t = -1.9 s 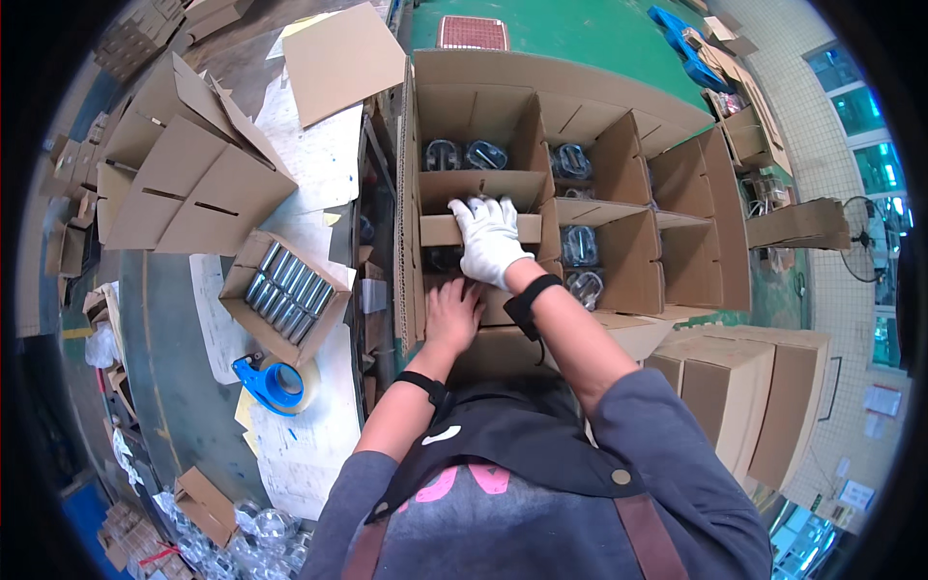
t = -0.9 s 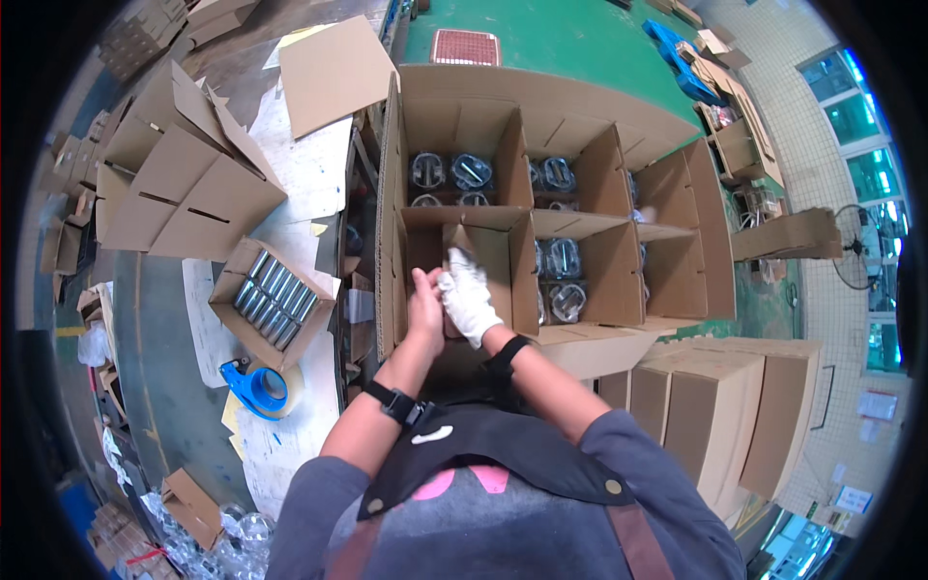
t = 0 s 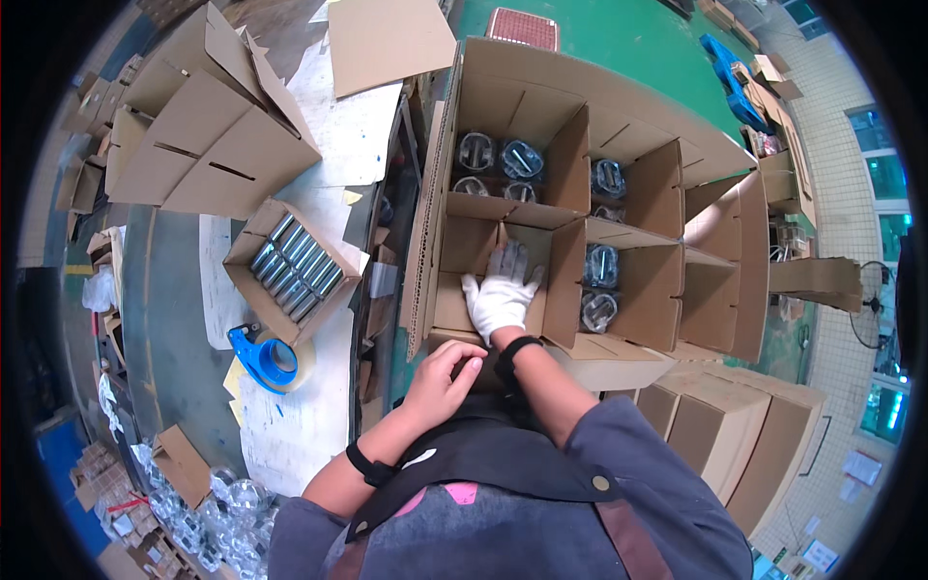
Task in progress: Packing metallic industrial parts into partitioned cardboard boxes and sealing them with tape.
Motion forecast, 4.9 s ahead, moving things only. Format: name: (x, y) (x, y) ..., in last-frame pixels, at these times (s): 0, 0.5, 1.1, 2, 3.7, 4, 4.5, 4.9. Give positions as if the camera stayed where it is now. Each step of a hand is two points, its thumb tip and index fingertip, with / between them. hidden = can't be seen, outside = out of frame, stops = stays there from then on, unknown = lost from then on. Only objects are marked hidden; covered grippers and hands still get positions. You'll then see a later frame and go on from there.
small inner cardboard box: (626, 290) (626, 290) (626, 290) (601, 283) (581, 284) (610, 291) (606, 289) (586, 289)
left hand: (479, 365)/(481, 357) (484, 286)/(467, 260) (493, 277)/(472, 237) (586, 296)/(578, 278) (576, 327)/(567, 279) unknown
right hand: (472, 276)/(500, 245) (484, 251)/(482, 255) (586, 354)/(581, 333) (609, 265)/(632, 219) (628, 300)/(663, 270) (666, 277)/(663, 273) (579, 289)/(593, 269) (580, 281)/(598, 257)

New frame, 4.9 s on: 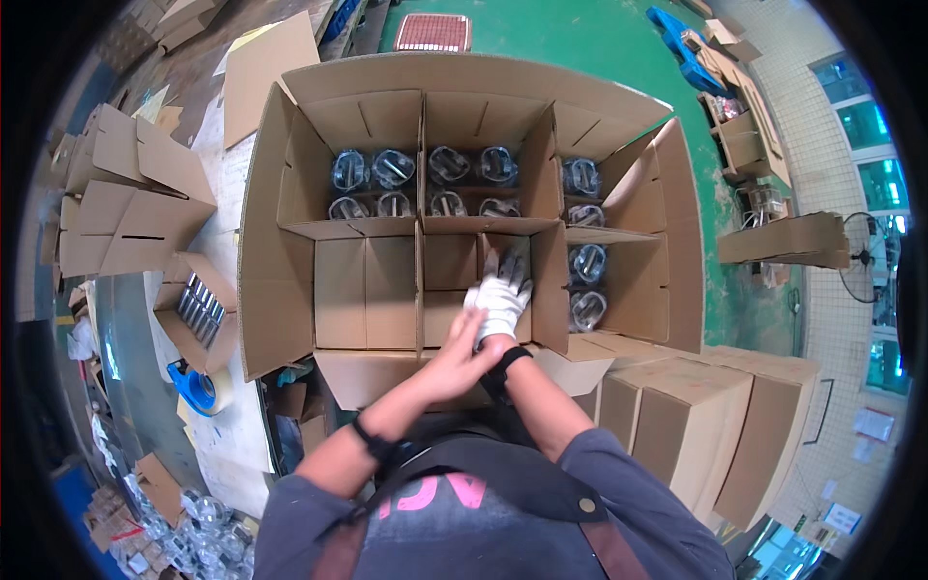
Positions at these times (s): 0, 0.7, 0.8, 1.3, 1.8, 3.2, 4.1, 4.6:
small inner cardboard box: (609, 286) (609, 286) (609, 286) (609, 286) (609, 286) (609, 286) (586, 290) (577, 288)
left hand: (486, 347)/(488, 319) (401, 283)/(408, 274) (400, 282)/(411, 274) (404, 280)/(414, 274) (407, 283)/(415, 277) (505, 314)/(491, 302) (570, 313)/(568, 286) (564, 320)/(557, 314)
right hand: (475, 282)/(495, 252) (472, 299)/(488, 267) (470, 287)/(489, 256) (477, 277)/(496, 251) (484, 352)/(480, 288) (585, 341)/(600, 337) (590, 285)/(586, 266) (580, 288)/(575, 260)

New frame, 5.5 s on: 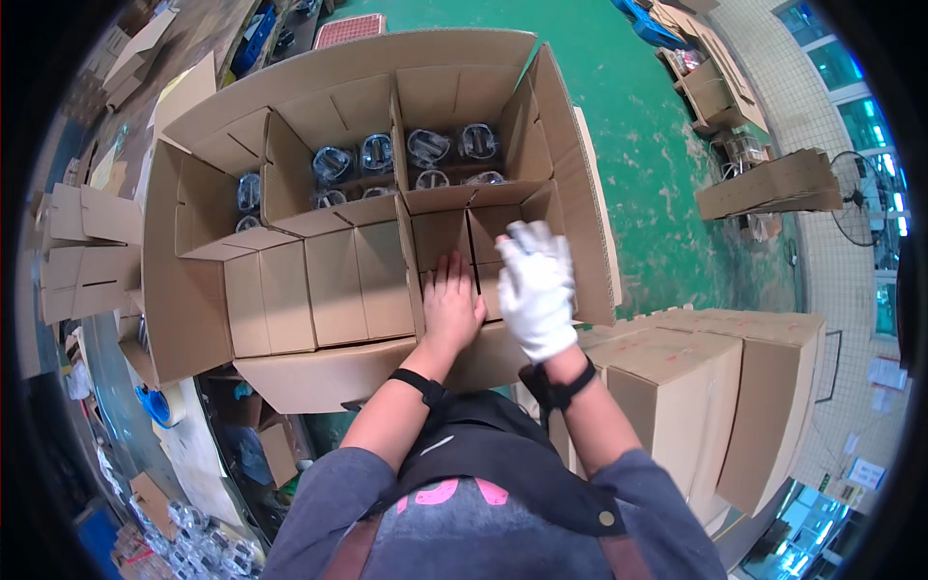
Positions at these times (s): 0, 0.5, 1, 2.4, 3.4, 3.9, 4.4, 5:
small inner cardboard box: (455, 151) (455, 151) (455, 151) (455, 151) (472, 126) (465, 141) (468, 148) (460, 146)
left hand: (479, 299)/(464, 261) (522, 237)/(537, 240) (511, 244)/(514, 239) (487, 262)/(463, 218) (490, 265)/(482, 249) (487, 175)/(470, 172) (481, 209)/(472, 186) (478, 205)/(458, 168)
right hand: (511, 272)/(507, 239) (554, 237)/(562, 212) (517, 243)/(523, 229) (522, 273)/(520, 260) (449, 178)/(471, 172) (475, 100)/(479, 80) (468, 120)/(463, 92) (512, 125)/(516, 105)

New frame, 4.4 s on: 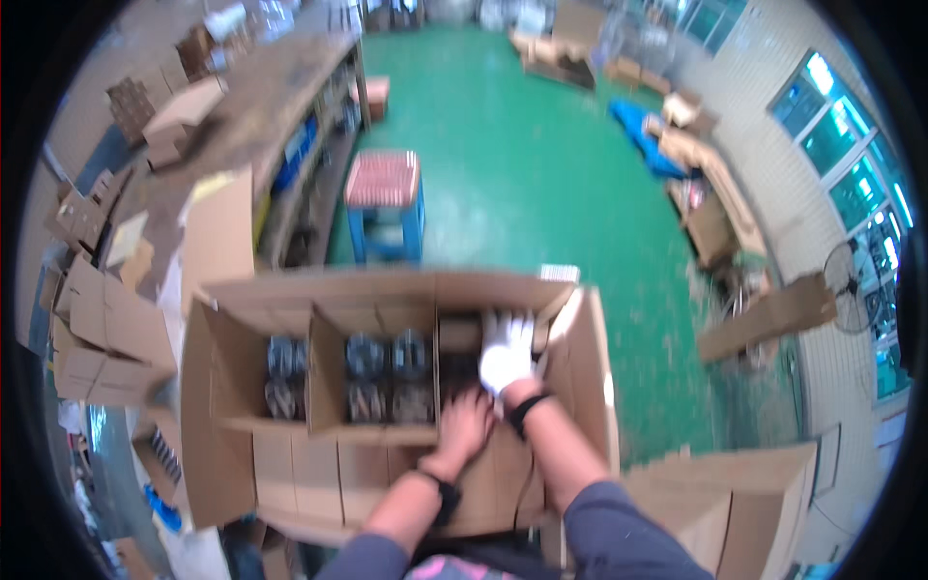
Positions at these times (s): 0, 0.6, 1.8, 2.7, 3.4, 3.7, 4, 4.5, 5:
small inner cardboard box: (490, 374) (485, 382) (489, 375) (479, 379) (447, 378) stops
left hand: (494, 414)/(487, 391) (492, 410)/(476, 375) (488, 477)/(496, 469) (482, 365)/(473, 335) (405, 432)/(381, 394) (396, 462)/(380, 439) (415, 394)/(405, 376) (408, 411)/(400, 385) (398, 418)/(379, 379)
right hand: (492, 337)/(488, 308) (534, 364)/(540, 343) (427, 353)/(445, 339) (478, 348)/(470, 341) (387, 396)/(408, 397) (359, 410)/(386, 420) (396, 316)/(399, 299) (384, 350)/(388, 317) (392, 413)/(389, 399)

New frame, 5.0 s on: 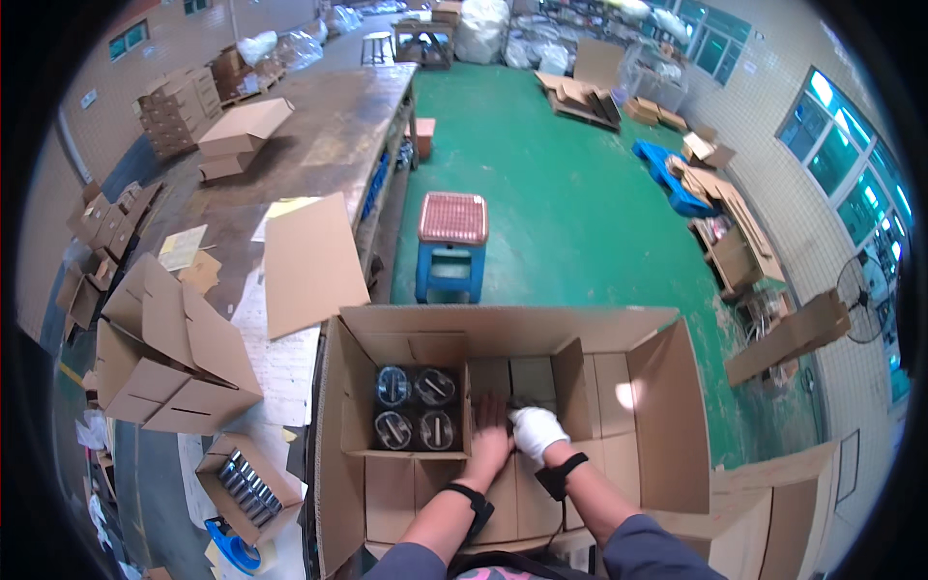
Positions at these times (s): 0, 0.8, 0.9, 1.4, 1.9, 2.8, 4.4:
left hand: (516, 435)/(501, 399) (530, 426)/(524, 408) (532, 457)/(539, 448) (525, 483)/(535, 471) (517, 423)/(505, 396) (510, 393)/(484, 367) (543, 482)/(546, 457)
right hand: (514, 431)/(508, 418) (522, 388)/(544, 361) (510, 387)/(533, 361) (479, 375)/(482, 370) (484, 387)/(486, 387) (531, 400)/(531, 397) (454, 492)/(442, 464)

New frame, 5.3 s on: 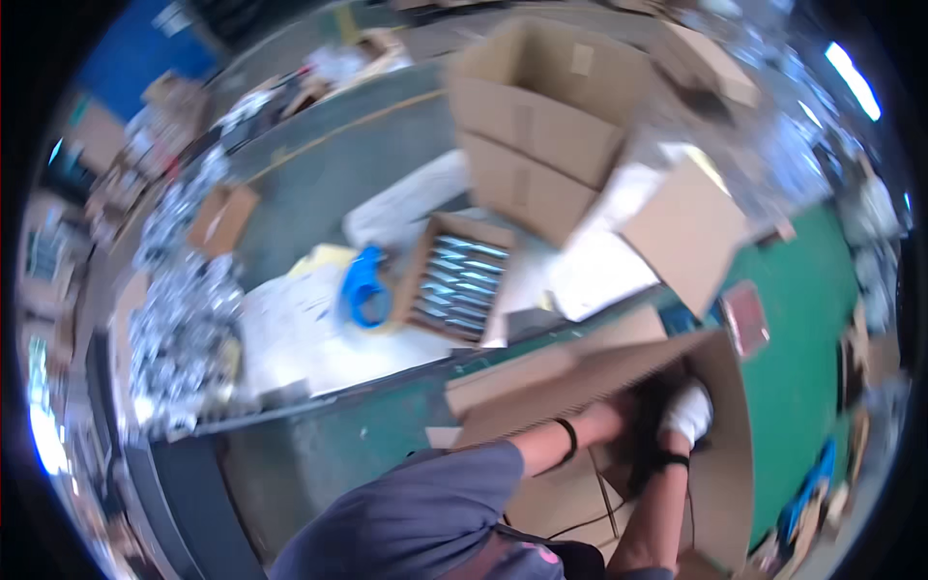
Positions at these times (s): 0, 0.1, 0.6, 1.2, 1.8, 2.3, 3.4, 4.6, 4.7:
small inner cardboard box: (647, 432) (635, 416) (643, 436) (618, 398) (611, 395) (637, 407) (616, 393) (615, 427) (615, 427)
large outer cardboard carton: (616, 478) (616, 478) (616, 478) (616, 478) (616, 478) (616, 478) (616, 478) (601, 517) (603, 516)
left hand: (610, 407)/(609, 398) (610, 403)/(616, 394) (627, 416)/(626, 397) (624, 367)/(604, 386) (599, 408)/(610, 374) (620, 394)/(623, 371) (602, 381)/(620, 350) (383, 346)/(397, 330) (394, 330)/(411, 310)
right hand: (667, 371)/(664, 374) (668, 379)/(682, 366) (632, 401)/(641, 391) (615, 392)/(639, 403) (596, 396)/(632, 394) (645, 382)/(611, 386) (562, 566)/(562, 559) outside outside

